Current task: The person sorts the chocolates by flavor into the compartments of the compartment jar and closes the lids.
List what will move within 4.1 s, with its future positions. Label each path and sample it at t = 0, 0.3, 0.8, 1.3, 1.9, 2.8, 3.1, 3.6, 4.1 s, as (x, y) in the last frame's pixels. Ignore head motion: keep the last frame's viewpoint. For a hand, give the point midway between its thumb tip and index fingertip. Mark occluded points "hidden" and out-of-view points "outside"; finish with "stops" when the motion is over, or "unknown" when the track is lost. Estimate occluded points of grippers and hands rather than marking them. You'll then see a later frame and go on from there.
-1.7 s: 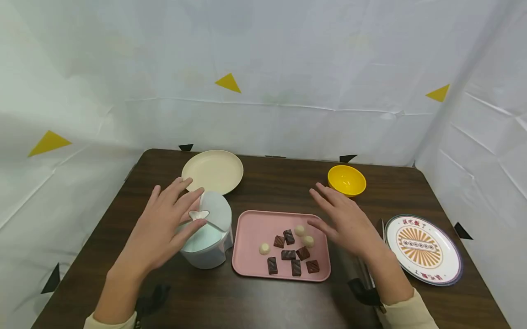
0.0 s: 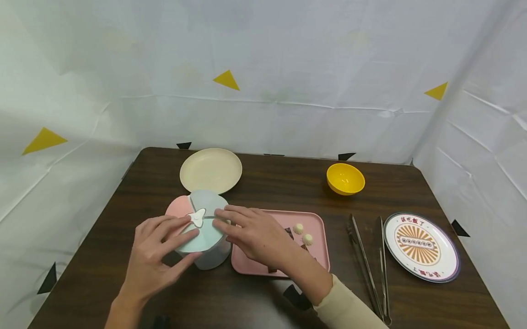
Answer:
left hand: (204, 239) (205, 239) (206, 235) (205, 228) (192, 217) (201, 216) stops
right hand: (225, 228) (226, 226) (230, 218) (227, 214) (226, 213) (227, 208) (232, 211) (292, 219) (361, 237)

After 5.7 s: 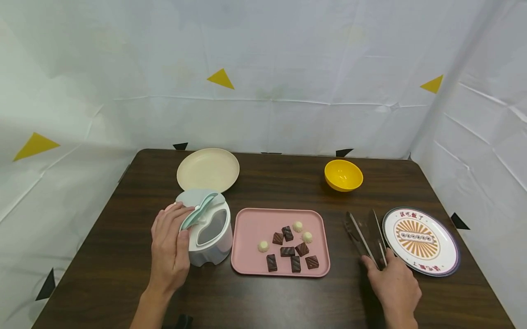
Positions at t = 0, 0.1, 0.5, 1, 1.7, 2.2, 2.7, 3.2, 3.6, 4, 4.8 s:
metal tongs: (372, 250) (372, 250) (369, 243) (337, 240) (324, 239) (325, 238) (318, 230) (275, 228) (250, 232) (250, 233) (260, 230)
round white chocolate: (298, 226) (298, 226) (298, 226) (298, 226) (297, 224) (297, 222) (286, 212) (242, 214) (217, 220) (215, 223) (216, 254)
right hand: (370, 252) (371, 251) (366, 238) (337, 237) (322, 234) (324, 233) (317, 228) (282, 229) (257, 231) (256, 232) (267, 231)

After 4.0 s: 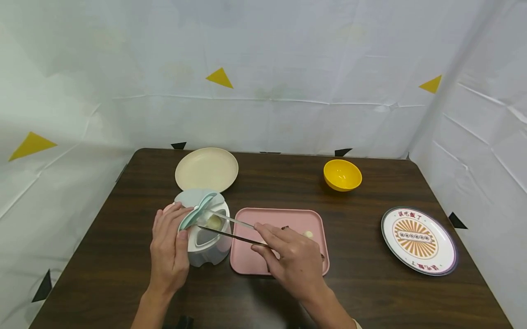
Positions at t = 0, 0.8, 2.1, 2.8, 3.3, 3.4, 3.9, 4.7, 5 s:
metal tongs: (250, 234) (260, 231) (336, 248) (337, 250) (338, 244) (335, 242) (300, 233) (254, 233) (251, 234)
round white chocolate: (214, 223) (216, 255) stops
round white chocolate: (309, 234) (309, 234) (309, 234) (309, 235) (308, 228) (305, 225) (267, 214) (217, 220) (215, 222)
right hand: (256, 233) (267, 231) (336, 246) (337, 247) (337, 242) (335, 240) (307, 234) (261, 233) (259, 234)

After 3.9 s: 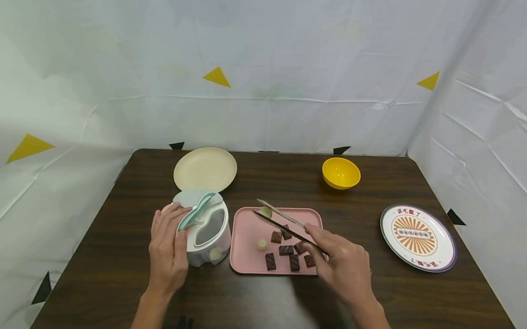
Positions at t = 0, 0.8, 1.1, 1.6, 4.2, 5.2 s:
metal tongs: (299, 232) (253, 233) (249, 234) (254, 232) (288, 234) (251, 231)
round white chocolate: (265, 213) (215, 220) (213, 222) hidden hidden hidden
round white chocolate: (261, 245) (261, 245) (261, 245) (261, 245) (263, 227) (217, 220)
right hand: (305, 233) (260, 232) (258, 233) (262, 232) (294, 235) (259, 231)

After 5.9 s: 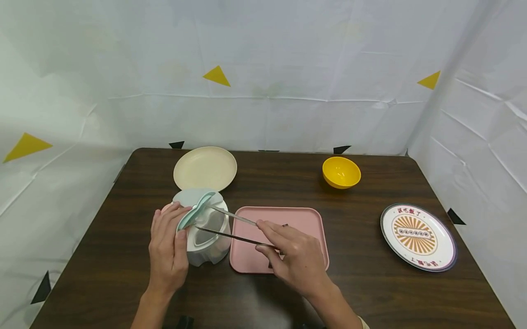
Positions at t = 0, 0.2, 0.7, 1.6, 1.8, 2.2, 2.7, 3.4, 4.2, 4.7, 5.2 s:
metal tongs: (250, 232) (255, 231) (285, 226) (361, 240) (363, 244) stops
right hand: (259, 231) (262, 230) (290, 226) (358, 234) (362, 236) (361, 238) (362, 239) (360, 239) (348, 220) (270, 210) (223, 199)

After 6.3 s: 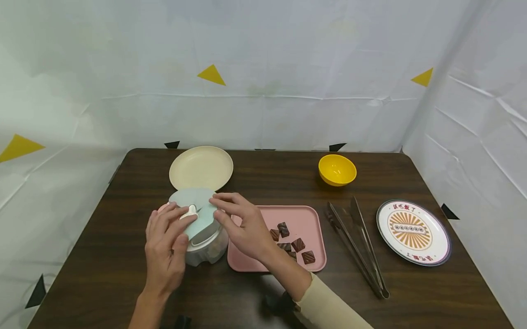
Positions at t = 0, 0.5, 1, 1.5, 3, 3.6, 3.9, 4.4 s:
left hand: (197, 222) (199, 222) (200, 224) (201, 225) (198, 233) (200, 234) (202, 234) (197, 237)
right hand: (217, 204) (218, 211) (218, 214) (219, 215) (220, 214) (211, 234) (217, 223) (218, 224)

